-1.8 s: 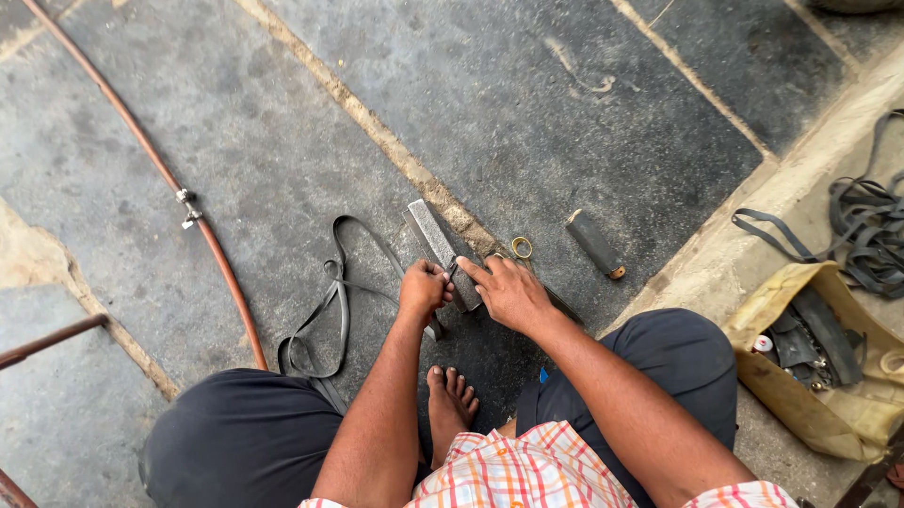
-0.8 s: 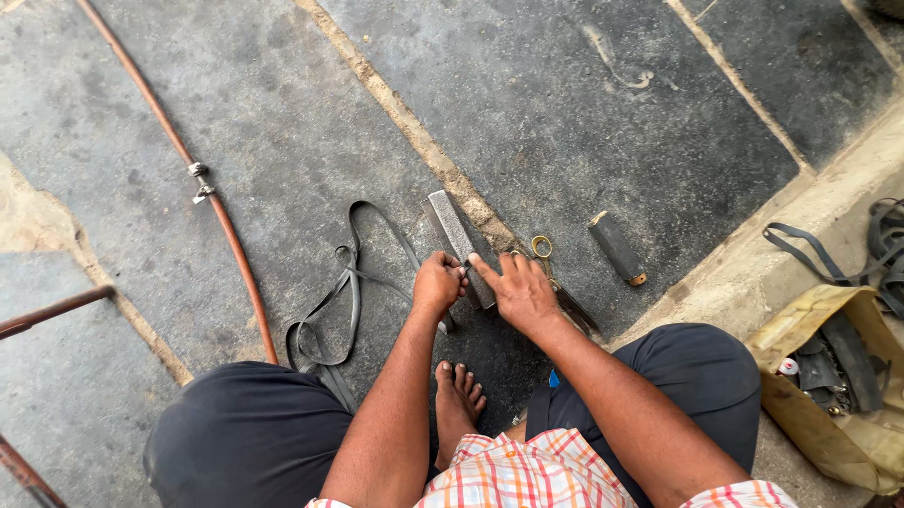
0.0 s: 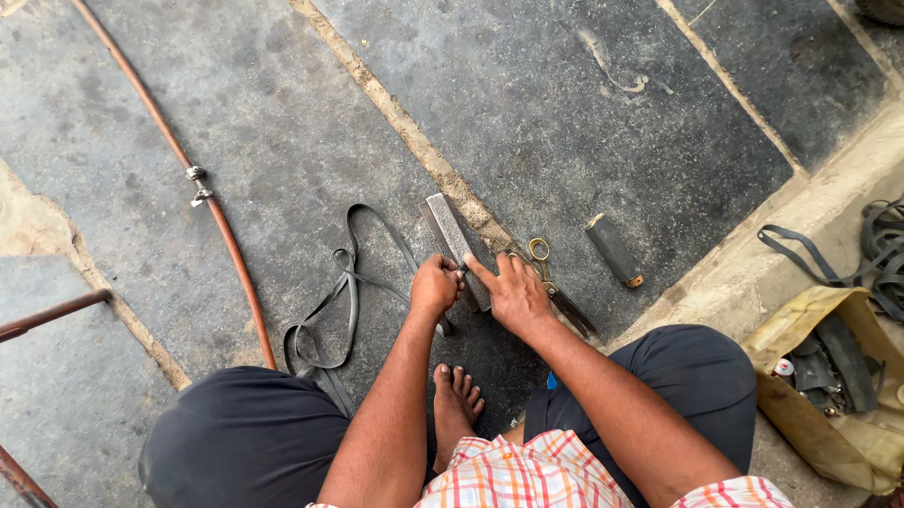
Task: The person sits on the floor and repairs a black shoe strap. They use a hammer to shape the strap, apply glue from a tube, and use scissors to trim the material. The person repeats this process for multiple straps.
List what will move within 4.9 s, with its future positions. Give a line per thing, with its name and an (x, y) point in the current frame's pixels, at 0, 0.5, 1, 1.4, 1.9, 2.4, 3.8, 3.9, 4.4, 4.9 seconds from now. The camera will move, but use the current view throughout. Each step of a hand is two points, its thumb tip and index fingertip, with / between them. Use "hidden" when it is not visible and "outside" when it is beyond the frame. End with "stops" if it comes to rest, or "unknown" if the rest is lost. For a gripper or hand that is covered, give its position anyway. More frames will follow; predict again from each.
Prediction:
long black rubber strap: (350, 272) (352, 272) (352, 274) (351, 273) (365, 270) (381, 269) (378, 275) (376, 275) (364, 275) (360, 280)
orange glue tube with white cap: (783, 367) (783, 367) (783, 367) (783, 367) (783, 367) (783, 367) (801, 361) (801, 358) (789, 347) (767, 342)
left hand: (459, 273)/(456, 272) (460, 272)/(456, 272) (462, 272)/(458, 272) (457, 269)/(458, 272) (456, 249)/(453, 251) (464, 256)/(464, 260) (489, 264)/(489, 269) stops
right hand: (499, 287)/(470, 259) (497, 284)/(471, 260) (496, 290)/(466, 267) (496, 290)/(465, 269) (570, 333)/(575, 307) (758, 434)/(785, 422) (826, 346)/(836, 339) (823, 341)/(834, 333) (819, 321)/(819, 336) (788, 315)/(792, 318)

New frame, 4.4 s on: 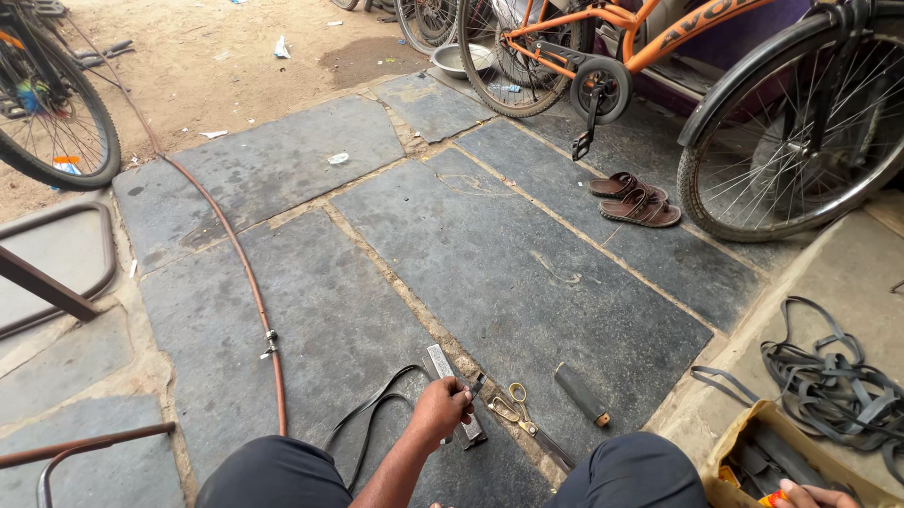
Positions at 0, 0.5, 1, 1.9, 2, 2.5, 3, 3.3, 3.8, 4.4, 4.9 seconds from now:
long black rubber strap: (379, 398) (375, 399) (373, 399) (360, 397) (360, 398) (357, 387) (361, 392) (364, 390) (362, 398) (361, 401) (352, 403)
orange glue tube with white cap: (774, 500) (743, 489) (745, 477) (722, 472) hidden hidden hidden hidden hidden hidden hidden
left hand: (468, 394)/(468, 398) (468, 394)/(469, 399) (467, 392)/(467, 398) (449, 368)/(450, 372) (437, 355)/(440, 356) (445, 356)/(447, 352) (440, 350)/(443, 346) (436, 350)/(438, 344) (434, 350)/(436, 345) (438, 355)/(439, 349) (446, 357)/(446, 352)
right hand: (784, 466)/(796, 485) (746, 456)/(757, 463) (742, 460)/(754, 451) (718, 441)/(740, 417) (722, 424)/(742, 402) (451, 453)/(447, 403) (444, 470)/(446, 410) (431, 468)/(440, 401) (420, 481)/(431, 406) (424, 470)/(438, 403) (439, 448)/(441, 402)

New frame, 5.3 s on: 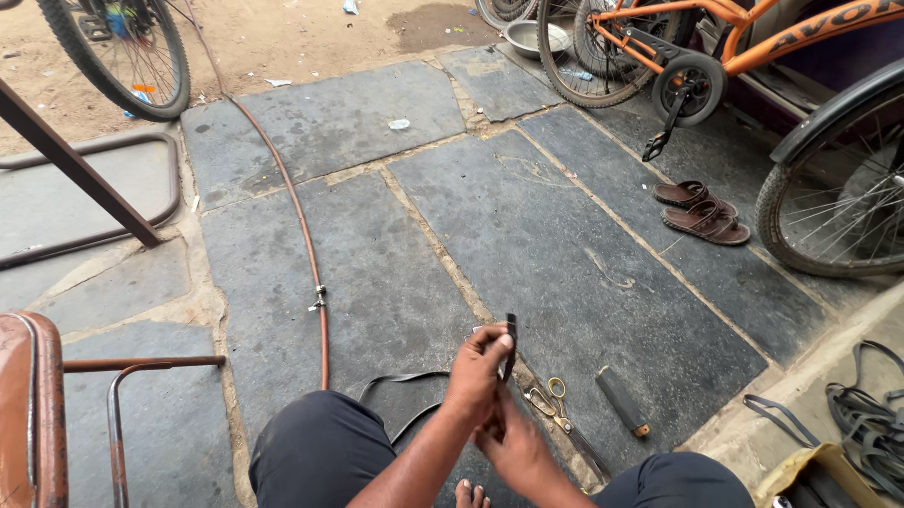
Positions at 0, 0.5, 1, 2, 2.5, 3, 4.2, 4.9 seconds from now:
long black rubber strap: (404, 377) (404, 378) (405, 380) (434, 378) (441, 376) (442, 378) (413, 378) (402, 381)
left hand: (507, 338)/(509, 334) (499, 334)/(501, 329) (484, 327)/(488, 323) (520, 351)/(523, 352) (553, 379)/(551, 377) (558, 391)/(556, 389) (526, 364)/(524, 359) (524, 361)/(521, 357)
right hand: (476, 436)/(491, 383) (462, 465)/(487, 384) (481, 456)/(477, 435) (586, 385)/(581, 382) (581, 386)/(567, 374) (569, 401)/(564, 386) (527, 444)/(520, 448) (439, 476)/(441, 483)

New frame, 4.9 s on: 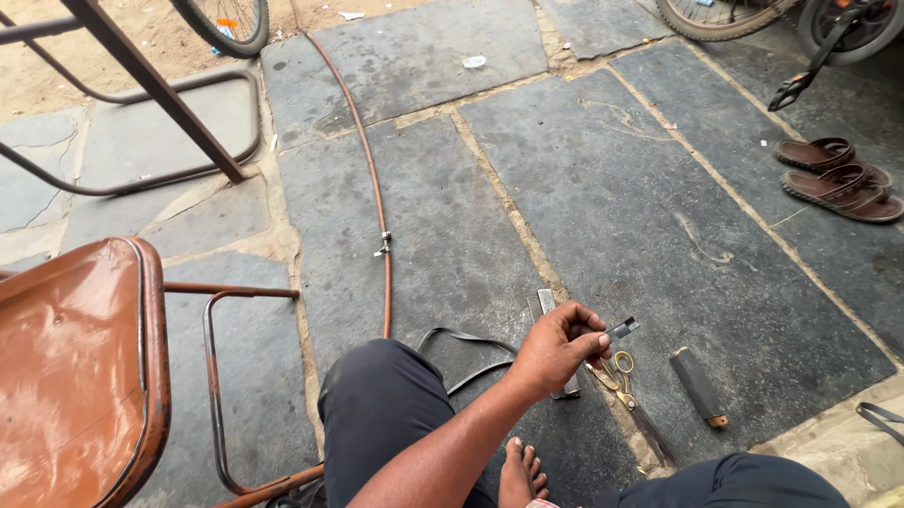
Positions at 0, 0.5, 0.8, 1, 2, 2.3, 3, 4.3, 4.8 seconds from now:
long black rubber strap: (470, 339) (477, 337) (473, 335) (472, 336) (471, 339) (471, 339) (479, 334) (506, 342) (505, 345)
left hand: (605, 336)/(603, 331) (609, 338)/(606, 332) (609, 337)/(604, 331) (609, 336)/(604, 329) (609, 339)/(605, 334) (607, 339)/(603, 334) (614, 343)/(610, 339) (639, 384)/(638, 382) (617, 372)/(624, 368)
right hand: (500, 434)/(501, 440) (498, 438)/(500, 444) (499, 438)/(501, 445) (497, 437)/(501, 445) (491, 435)/(496, 445) (494, 437)/(498, 446) (654, 402)/(645, 400) (650, 397)/(657, 384) (660, 397)/(651, 386)

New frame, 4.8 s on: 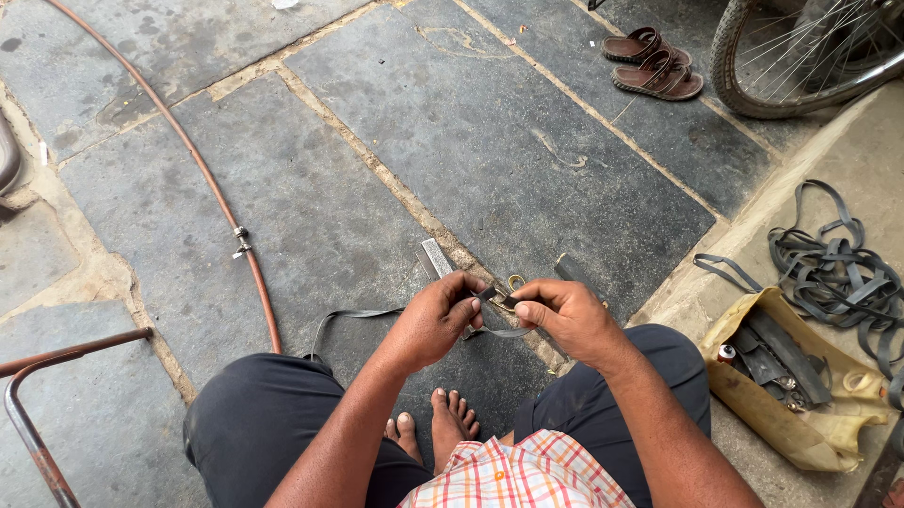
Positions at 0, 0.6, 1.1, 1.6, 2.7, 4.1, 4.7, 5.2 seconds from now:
long black rubber strap: (367, 313) (370, 321) (370, 321) (373, 320) (425, 313) (332, 212) (326, 223) (322, 224)
brass-handled scissors: (527, 325) (527, 325) (527, 325) (527, 325) (527, 325) (498, 311) (497, 285) (462, 272)
left hand: (477, 300)/(484, 295) (483, 318)/(491, 317) (486, 319)/(494, 320) (487, 321)/(494, 318) (428, 286)/(430, 287) (429, 286)/(430, 270) (429, 294)/(423, 289) (437, 293)/(428, 295)
right hand: (518, 309)/(510, 301) (503, 317)/(507, 313) (504, 317)/(508, 312) (504, 317)/(510, 309) (545, 290)/(549, 286) (509, 334)/(513, 321) (501, 307)/(513, 303) (471, 302)/(478, 299)

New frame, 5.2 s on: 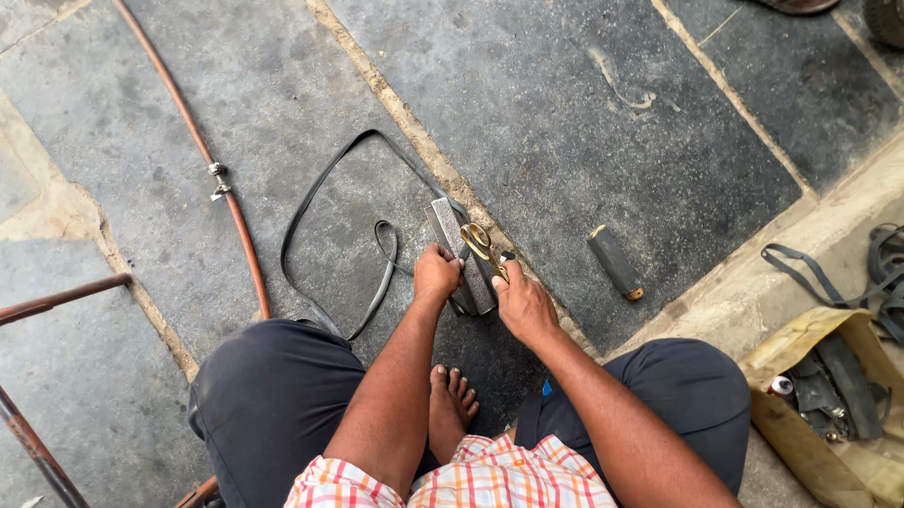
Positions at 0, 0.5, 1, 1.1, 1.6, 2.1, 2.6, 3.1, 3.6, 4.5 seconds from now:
brass-handled scissors: (496, 264) (486, 268) (477, 269) (480, 272) (474, 268) (473, 269) (474, 271) (469, 279) (471, 281) (474, 272)
right hand: (499, 281)/(507, 276) (500, 284)/(511, 280) (495, 291)/(507, 284) (496, 295)/(509, 291) (492, 283)/(504, 274) (493, 292)/(504, 282) (494, 295)/(509, 280) (493, 297)/(506, 297) (489, 291)/(500, 285) (491, 294)/(503, 287)

